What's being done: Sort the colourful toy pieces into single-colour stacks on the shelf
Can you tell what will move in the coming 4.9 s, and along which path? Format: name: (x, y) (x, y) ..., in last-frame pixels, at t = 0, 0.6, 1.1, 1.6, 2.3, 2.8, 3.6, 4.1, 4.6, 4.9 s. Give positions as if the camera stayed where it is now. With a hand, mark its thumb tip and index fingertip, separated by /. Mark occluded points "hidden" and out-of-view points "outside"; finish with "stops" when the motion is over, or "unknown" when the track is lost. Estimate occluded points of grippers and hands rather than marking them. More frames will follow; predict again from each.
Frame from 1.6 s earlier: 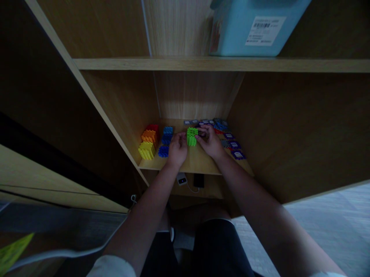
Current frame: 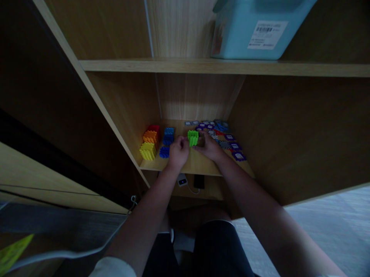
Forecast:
stack of green toy pieces: (193, 138) (185, 133) (180, 129) stops
grey toy piece with white label: (188, 123) (188, 123) (188, 123) (188, 123) (188, 123) (189, 129) (190, 139) (191, 142) (191, 145) (191, 145)
grey toy piece with white label: (195, 123) (195, 123) (195, 123) (195, 123) (195, 123) (194, 126) (192, 132) (190, 137) (193, 138) (195, 139)
left hand: (187, 139)/(187, 145) (203, 153)/(193, 162) (204, 153)/(192, 161) (202, 155)/(192, 161) (202, 155)/(191, 161) (201, 155)/(191, 161) (199, 151)/(193, 158) (196, 151)/(197, 146) (188, 151)/(192, 149) (185, 150)/(191, 145)

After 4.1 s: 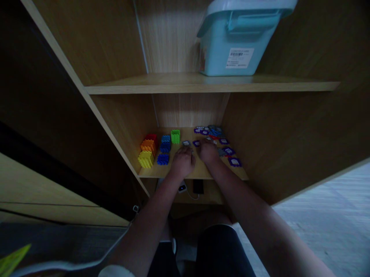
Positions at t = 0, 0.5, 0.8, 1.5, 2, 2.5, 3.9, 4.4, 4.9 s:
grey toy piece with white label: (187, 148) (187, 151) (187, 152) (187, 150) hidden hidden hidden (179, 144) (179, 145)
left hand: (193, 156)/(193, 152) (185, 157)/(189, 155) (182, 156)/(188, 151) (185, 156)/(189, 155) (187, 156)/(190, 155) (188, 155)/(190, 151) (188, 153)/(189, 151) (180, 147)/(178, 140) (182, 146)/(179, 141)

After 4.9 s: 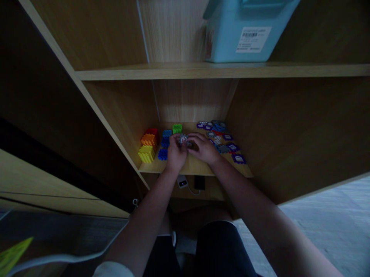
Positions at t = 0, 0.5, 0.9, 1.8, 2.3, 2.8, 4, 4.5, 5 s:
grey toy piece with white label: (180, 140) (183, 140) (186, 145) stops
grey toy piece with white label: (184, 138) (186, 137) (189, 142) stops
left hand: (184, 142)/(180, 136) (186, 142)/(184, 134) (180, 146)/(182, 140) (183, 146)/(185, 142) stops
right hand: (188, 148)/(186, 142) (190, 144)/(190, 142) (191, 147)/(193, 145) (191, 149)/(192, 144) (192, 149)/(192, 143) (192, 149)/(191, 143) (199, 139)/(200, 137) (208, 140)/(209, 136) (208, 140)/(209, 136)

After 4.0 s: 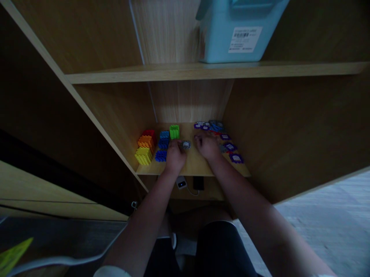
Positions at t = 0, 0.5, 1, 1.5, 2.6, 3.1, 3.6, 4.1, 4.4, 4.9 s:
right hand: (196, 139)/(198, 137) (206, 140)/(207, 136) (205, 140)/(206, 136) (206, 140)/(209, 137) (186, 148)/(188, 148) (185, 148)/(188, 144) (189, 145)/(192, 140) (188, 146)/(191, 141) stops

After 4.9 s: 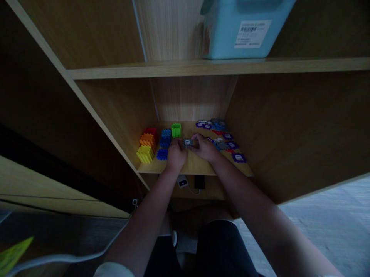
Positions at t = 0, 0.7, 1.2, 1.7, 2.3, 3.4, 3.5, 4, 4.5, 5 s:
plain grey toy piece: (222, 145) (222, 145) hidden hidden (211, 132) (216, 132) (215, 130) (215, 134) (216, 133) (209, 136)
purple toy piece with white label: hidden hidden hidden hidden hidden hidden hidden (210, 132) (197, 141) (196, 145)
right hand: (191, 148)/(192, 141) (191, 148)/(191, 141) (211, 139)/(215, 133) (213, 139)/(217, 135) (206, 133)/(213, 129) (213, 134)/(216, 126) (213, 134)/(216, 127) (212, 135)/(213, 135) (213, 134)/(215, 134) (206, 137)/(207, 135)

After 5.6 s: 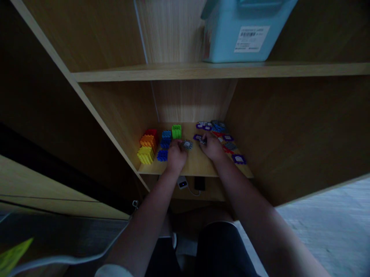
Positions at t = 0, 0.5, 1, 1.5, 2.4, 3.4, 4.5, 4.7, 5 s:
plain grey toy piece: (203, 141) (192, 142) (189, 139) (187, 143) stops
left hand: (180, 146)/(183, 143) (188, 145)/(186, 140) (179, 141)/(180, 139) (181, 144)/(181, 141) stops
right hand: (202, 142)/(202, 140) (194, 147)/(190, 141) (191, 145)/(193, 139) (190, 148)/(192, 143) (191, 149)/(192, 141) (191, 150)/(191, 141) stops

